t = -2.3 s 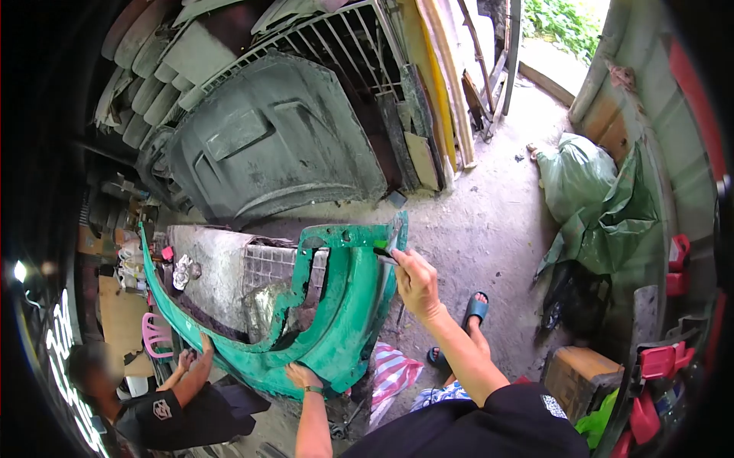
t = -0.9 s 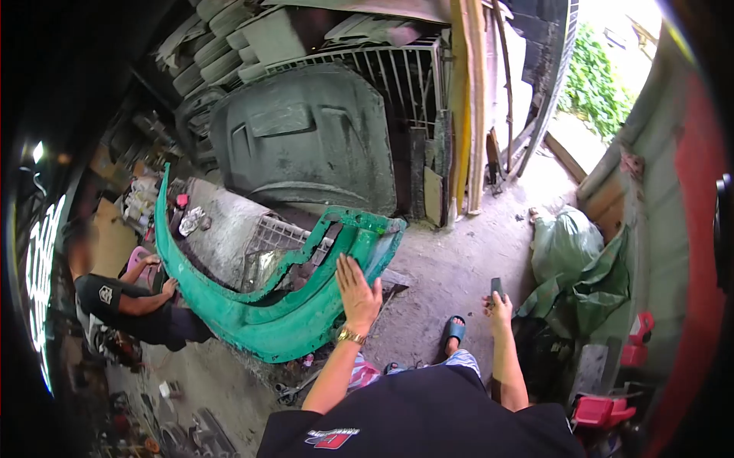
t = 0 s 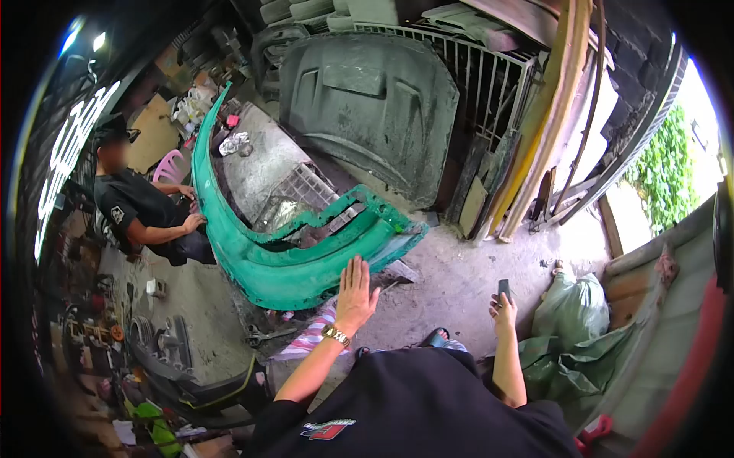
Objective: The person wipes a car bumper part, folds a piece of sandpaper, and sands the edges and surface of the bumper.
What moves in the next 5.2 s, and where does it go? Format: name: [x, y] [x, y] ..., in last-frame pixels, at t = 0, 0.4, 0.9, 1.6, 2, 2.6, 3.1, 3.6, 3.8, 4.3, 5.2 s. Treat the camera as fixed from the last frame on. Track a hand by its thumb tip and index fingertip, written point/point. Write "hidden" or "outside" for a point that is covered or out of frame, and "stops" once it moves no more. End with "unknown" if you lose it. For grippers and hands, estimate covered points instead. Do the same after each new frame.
folded dark grey sandpaper: [503, 290] [457, 297] [401, 303] [396, 314] [404, 266] [373, 256] [387, 241] [380, 254] [431, 271] [422, 300] [443, 325]
left hand: [378, 290]/[363, 262] [441, 302]/[438, 281] [393, 301]/[399, 309] [331, 306]/[319, 274] [323, 291]/[325, 268] [318, 296]/[320, 270] [321, 296]/[322, 271] [327, 297]/[321, 269] [349, 294]/[343, 261] [321, 295]/[315, 268] [304, 268]/[287, 269]
right hand: [502, 293]/[501, 293] [463, 298]/[461, 295] [403, 311]/[396, 303] [399, 319]/[400, 311] [399, 278]/[408, 263] [365, 276]/[366, 254] [381, 266]/[379, 242] [379, 278]/[374, 253] [427, 286]/[437, 264] [429, 303]/[429, 299] [447, 329]/[446, 324]

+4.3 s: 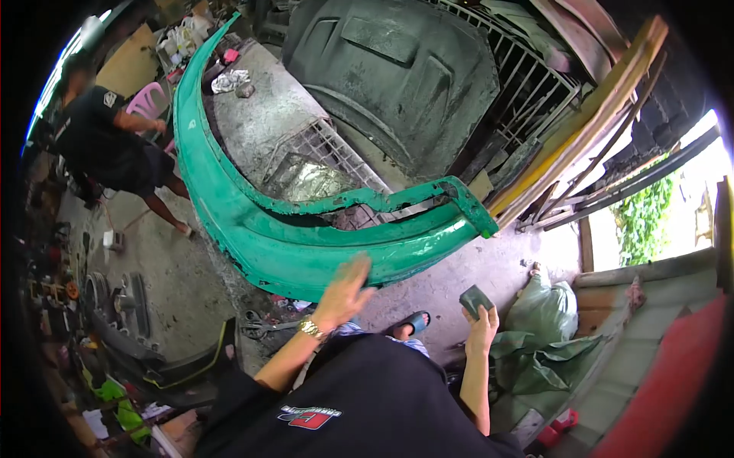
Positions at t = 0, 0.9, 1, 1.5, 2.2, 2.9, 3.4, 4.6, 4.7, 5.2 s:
folded dark grey sandpaper: [475, 302] [482, 325] [484, 327] [492, 331] [495, 331] [507, 317] [506, 313] [507, 315] [506, 317] [503, 326]
left hand: [374, 293]/[366, 259] [338, 252]/[310, 249] [368, 248]/[337, 248] [428, 299]/[424, 262] [423, 251]/[394, 227] [416, 240]/[417, 231] [415, 238]/[415, 231] [448, 264]/[444, 265] [480, 288]/[478, 284] [508, 312]/[506, 309]
right hand: [482, 307]/[482, 302] [486, 329]/[485, 325] [489, 331]/[488, 326] [496, 334]/[495, 329] [499, 333]/[498, 329] [510, 318]/[509, 316] [510, 316]/[508, 313] [511, 317]/[509, 314] [510, 320]/[508, 317] [507, 326]/[506, 324]

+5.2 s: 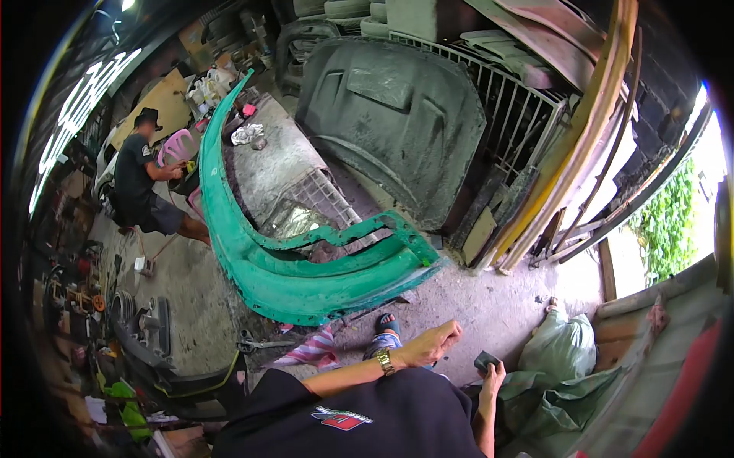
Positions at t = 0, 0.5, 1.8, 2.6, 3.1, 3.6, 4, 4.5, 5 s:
folded dark grey sandpaper: [486, 362] [486, 362] [489, 330] [489, 324] [512, 332] [505, 327] [501, 331] stops
left hand: [459, 341]/[456, 338] [455, 314]/[457, 319] [476, 327]/[475, 334] [475, 326]/[475, 332] [448, 332]/[449, 334] [377, 294]/[368, 269] [365, 274]/[364, 262] stops
right hand: [491, 362]/[490, 360] [490, 363]/[488, 361] [481, 341]/[488, 335] [483, 339]/[491, 338] [516, 338]/[515, 344] [508, 333]/[512, 324] [503, 337]/[506, 328] stops

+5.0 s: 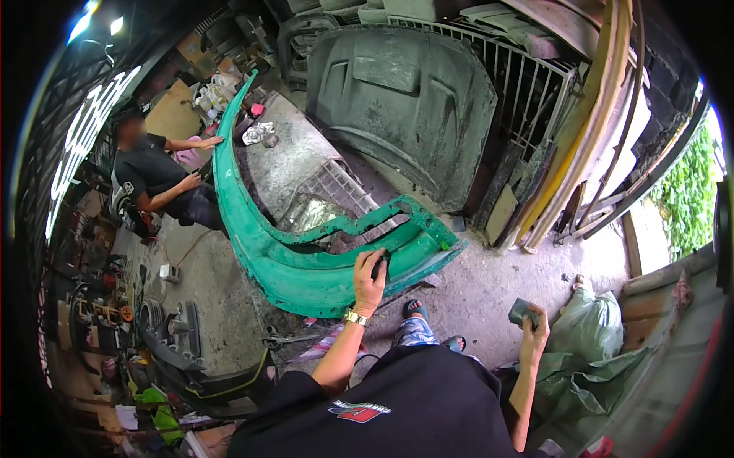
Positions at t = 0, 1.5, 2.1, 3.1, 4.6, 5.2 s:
folded dark grey sandpaper: [523, 313] [514, 322] [491, 337] [493, 334] [447, 284] [441, 257]
left hand: [385, 262]/[383, 254] [474, 337]/[472, 333] [487, 343]/[482, 327] [479, 324]/[482, 306] [331, 296]/[341, 275] [330, 295]/[340, 276]
right hand: [526, 317]/[529, 309] [519, 326]/[521, 317] [496, 346]/[507, 316] [494, 333]/[499, 328] [448, 283]/[448, 281] [421, 272]/[441, 261]

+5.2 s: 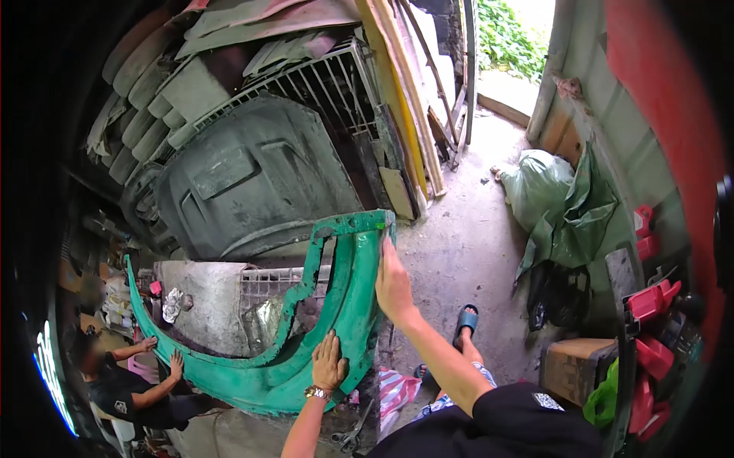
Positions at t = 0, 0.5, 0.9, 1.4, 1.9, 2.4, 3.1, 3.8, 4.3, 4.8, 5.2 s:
folded dark grey sandpaper: [385, 239] [384, 240] [381, 255] [385, 241] [384, 239] [386, 242] [405, 237] [386, 243] [382, 262] [383, 259] [376, 266]
right hand: [385, 264]/[388, 242] [385, 267]/[388, 238] [385, 274]/[388, 246] [383, 274]/[384, 244] [384, 266]/[386, 235] [385, 268]/[389, 238] [403, 244]/[398, 231] [386, 254]/[383, 234] [381, 273]/[381, 250] [379, 272]/[378, 250] [383, 284]/[378, 257]

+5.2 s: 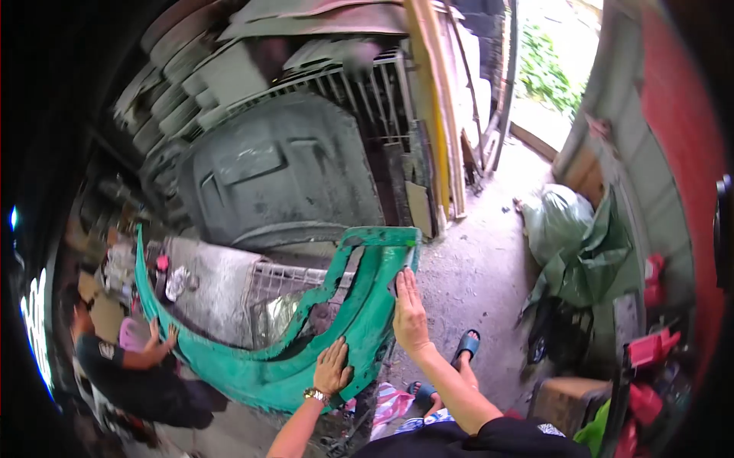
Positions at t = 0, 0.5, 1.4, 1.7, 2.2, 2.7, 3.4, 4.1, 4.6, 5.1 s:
folded dark grey sandpaper: [400, 282] [407, 263] [408, 266] [405, 272] [413, 255] [414, 252] [412, 260] [415, 256] [414, 256] [409, 257]
right hand: [404, 300]/[404, 273] [407, 289]/[408, 261] [405, 288]/[410, 264] [405, 289]/[410, 265] [407, 277]/[414, 256] [410, 274]/[415, 255] [414, 281]/[418, 262] [410, 276]/[416, 254] [409, 282]/[415, 255] [407, 285]/[406, 259]

